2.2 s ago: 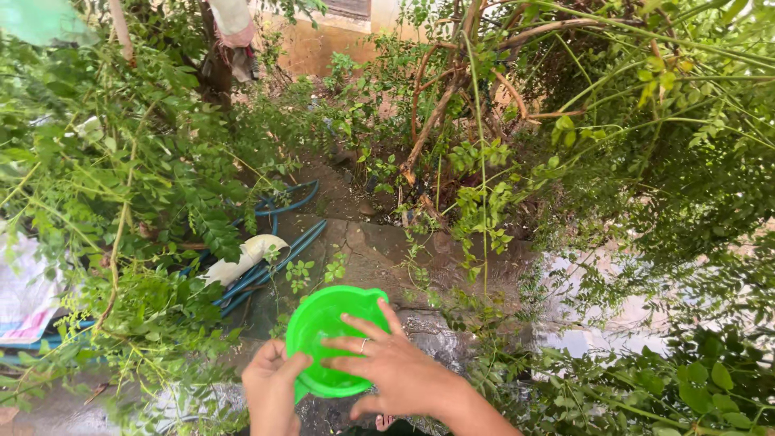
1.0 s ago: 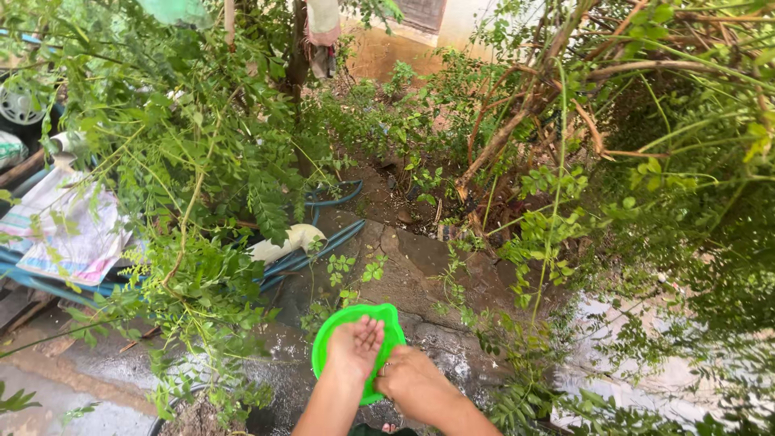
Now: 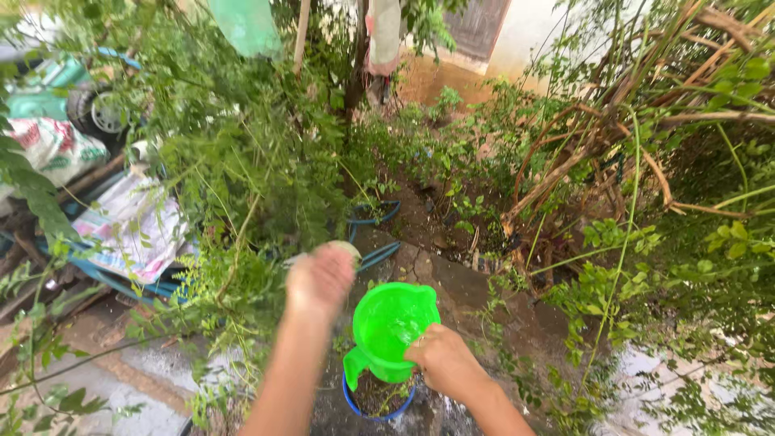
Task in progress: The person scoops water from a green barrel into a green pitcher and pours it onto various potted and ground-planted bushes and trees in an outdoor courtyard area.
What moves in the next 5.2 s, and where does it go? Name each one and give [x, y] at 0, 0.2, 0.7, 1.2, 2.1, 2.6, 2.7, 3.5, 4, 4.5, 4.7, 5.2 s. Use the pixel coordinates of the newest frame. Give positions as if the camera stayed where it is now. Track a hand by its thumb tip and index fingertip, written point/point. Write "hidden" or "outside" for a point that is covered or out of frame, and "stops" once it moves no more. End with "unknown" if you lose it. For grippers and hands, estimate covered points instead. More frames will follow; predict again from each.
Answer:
green plastic pitcher: [392, 332] [399, 331] [385, 335] [382, 360] [390, 339] [388, 345] [388, 346] [420, 352] [418, 349] [398, 306] [405, 307] [455, 274]
left hand: [314, 255]/[328, 249] [388, 295]/[399, 294] [394, 313]/[403, 313] [396, 314]/[408, 308] [331, 294]/[332, 293] [347, 343]/[359, 349] [360, 350]/[364, 360] [385, 353]/[388, 363] [400, 338]/[399, 353] [387, 298]/[387, 313] [398, 300]/[397, 315] [457, 257]/[444, 266]
right hand: [423, 364]/[415, 361] [413, 369]/[408, 363] [412, 373]/[407, 371] [405, 382]/[404, 379] [416, 377]/[414, 374] [417, 384]/[409, 380] [417, 384]/[409, 382] [417, 338]/[404, 338] [458, 271]/[460, 272] [530, 195]/[516, 183] [470, 250]/[456, 246] [459, 229]/[452, 237]

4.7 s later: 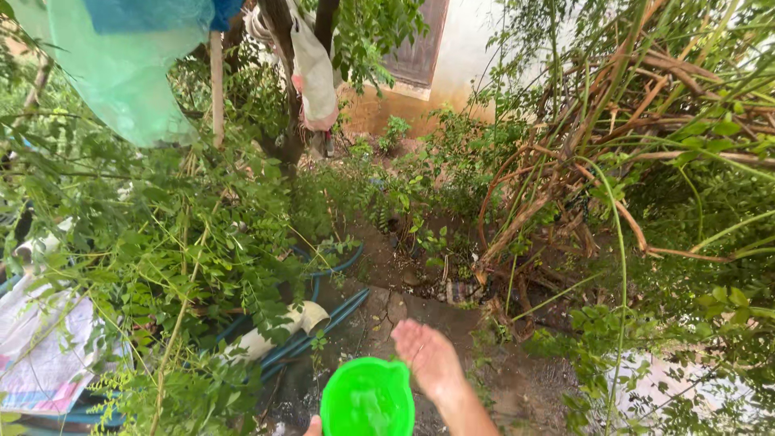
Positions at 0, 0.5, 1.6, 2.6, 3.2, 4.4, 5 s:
green plastic pitcher: [367, 401] [412, 361] [306, 421] outside [50, 403] outside outside
left hand: [358, 395]/[360, 411] [410, 342]/[400, 351] [258, 411]/[262, 413] outside outside outside outside
right hand: [425, 328]/[409, 325] [410, 306]/[404, 316] [428, 331]/[414, 325] [340, 398]/[328, 398] [182, 205]/[162, 204] [91, 237]/[70, 246] [220, 325]/[209, 328]

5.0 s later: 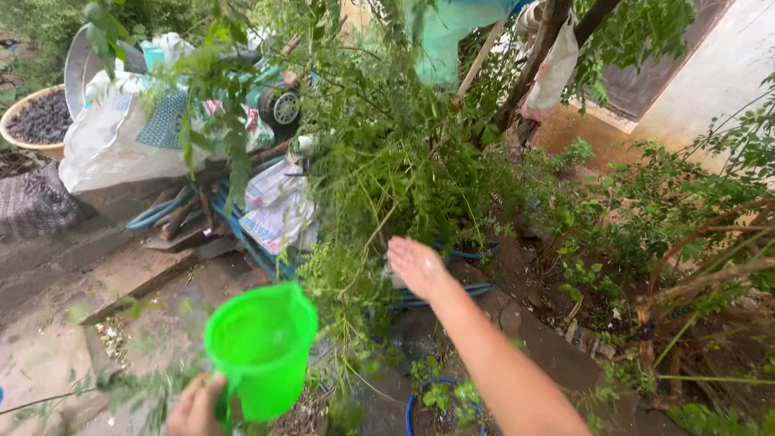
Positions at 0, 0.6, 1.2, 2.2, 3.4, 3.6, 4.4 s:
green plastic pitcher: [263, 349] [338, 392] [298, 220] [381, 378] [460, 272] [458, 262] outside
long thin leafy branch: [378, 230] [378, 230] [378, 230] [378, 230] [378, 230] [378, 230] [409, 227]
left hand: [209, 366]/[215, 366] [317, 370]/[309, 377] [253, 226]/[265, 236] [337, 386]/[343, 380] [368, 286]/[367, 250] [375, 287]/[368, 250] [385, 325]/[372, 299]
right hand: [408, 241]/[394, 239] [372, 321]/[358, 323] [377, 150]/[371, 138] [388, 434]/[381, 407] [460, 287]/[457, 279] [456, 292]/[457, 281] outside

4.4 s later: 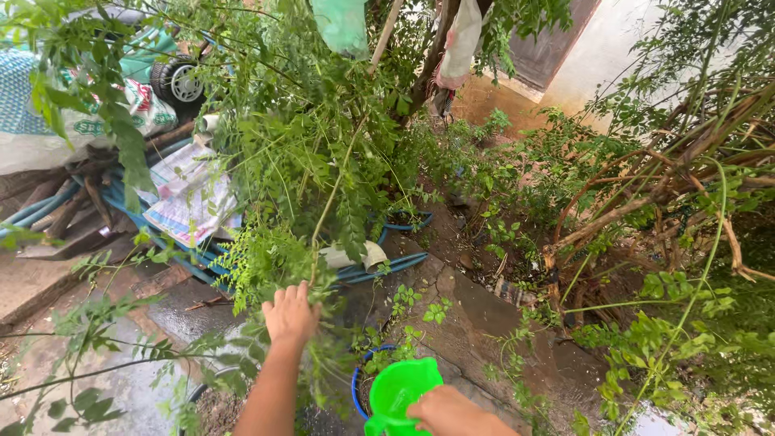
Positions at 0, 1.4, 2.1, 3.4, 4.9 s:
green plastic pitcher: [403, 395] [402, 405] [387, 235] [394, 278] [404, 373]
long thin leafy branch: [329, 203] [348, 213] [343, 232] [347, 216] [356, 221]
left hand: [319, 304]/[302, 281] [326, 315]/[322, 315] [325, 326]/[322, 326] [328, 320]/[320, 319] [331, 318]/[324, 318]
right hand: [424, 433]/[421, 423] outside [395, 247]/[390, 246] [393, 255]/[385, 254] [398, 352]/[388, 348]

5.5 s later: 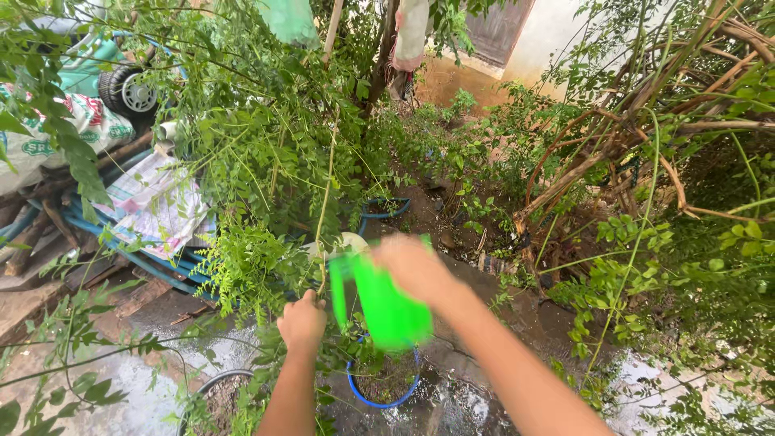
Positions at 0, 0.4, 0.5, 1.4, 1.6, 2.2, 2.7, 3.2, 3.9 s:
green plastic pitcher: [387, 297] [403, 336] [409, 345] [430, 363] [441, 355] [487, 371] outside outside outside
long thin leafy branch: [325, 206] [324, 204] [325, 203] [324, 200] [321, 202] [300, 184] hidden hidden hidden
left hand: [321, 302]/[314, 301] [320, 299]/[314, 300] [320, 299]/[314, 299] [317, 302]/[310, 303] [318, 306]/[308, 305] [330, 316]/[309, 290] [550, 399]/[548, 394] outside outside
right hand: [379, 266]/[373, 264] [383, 309]/[370, 307] [388, 321]/[377, 317] [419, 334]/[403, 328] [446, 363]/[437, 346] [497, 393]/[491, 375] outside outside outside

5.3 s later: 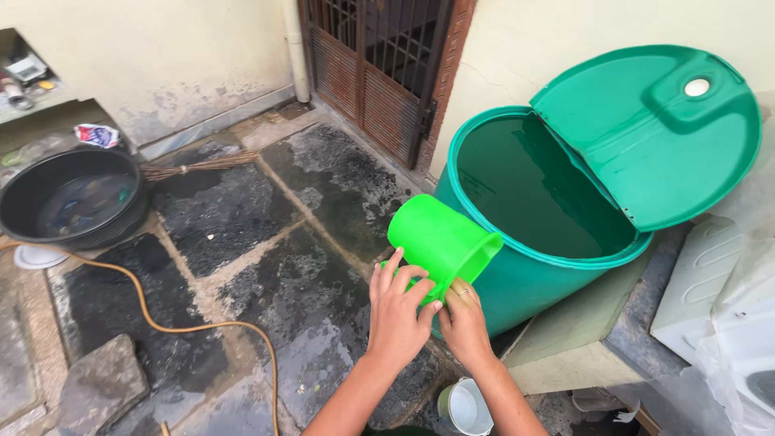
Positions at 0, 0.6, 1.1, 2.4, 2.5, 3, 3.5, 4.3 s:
green plastic pitcher: [443, 245] [493, 139] [514, 139] [506, 151] [504, 148] [484, 138] [491, 136] [484, 160]
left hand: [435, 304]/[434, 287] [476, 173]/[480, 159] [489, 159]/[491, 151] [491, 164]/[494, 150] [492, 162]/[493, 146] [487, 156]/[485, 140] [487, 147]/[485, 130] [479, 137]/[472, 136]
right hand: [440, 305]/[435, 283] [477, 186]/[482, 169] [487, 170]/[493, 166] [485, 176]/[492, 181] [486, 174]/[495, 177] [487, 162]/[496, 168] [487, 156]/[495, 161] [511, 177]/[522, 182]

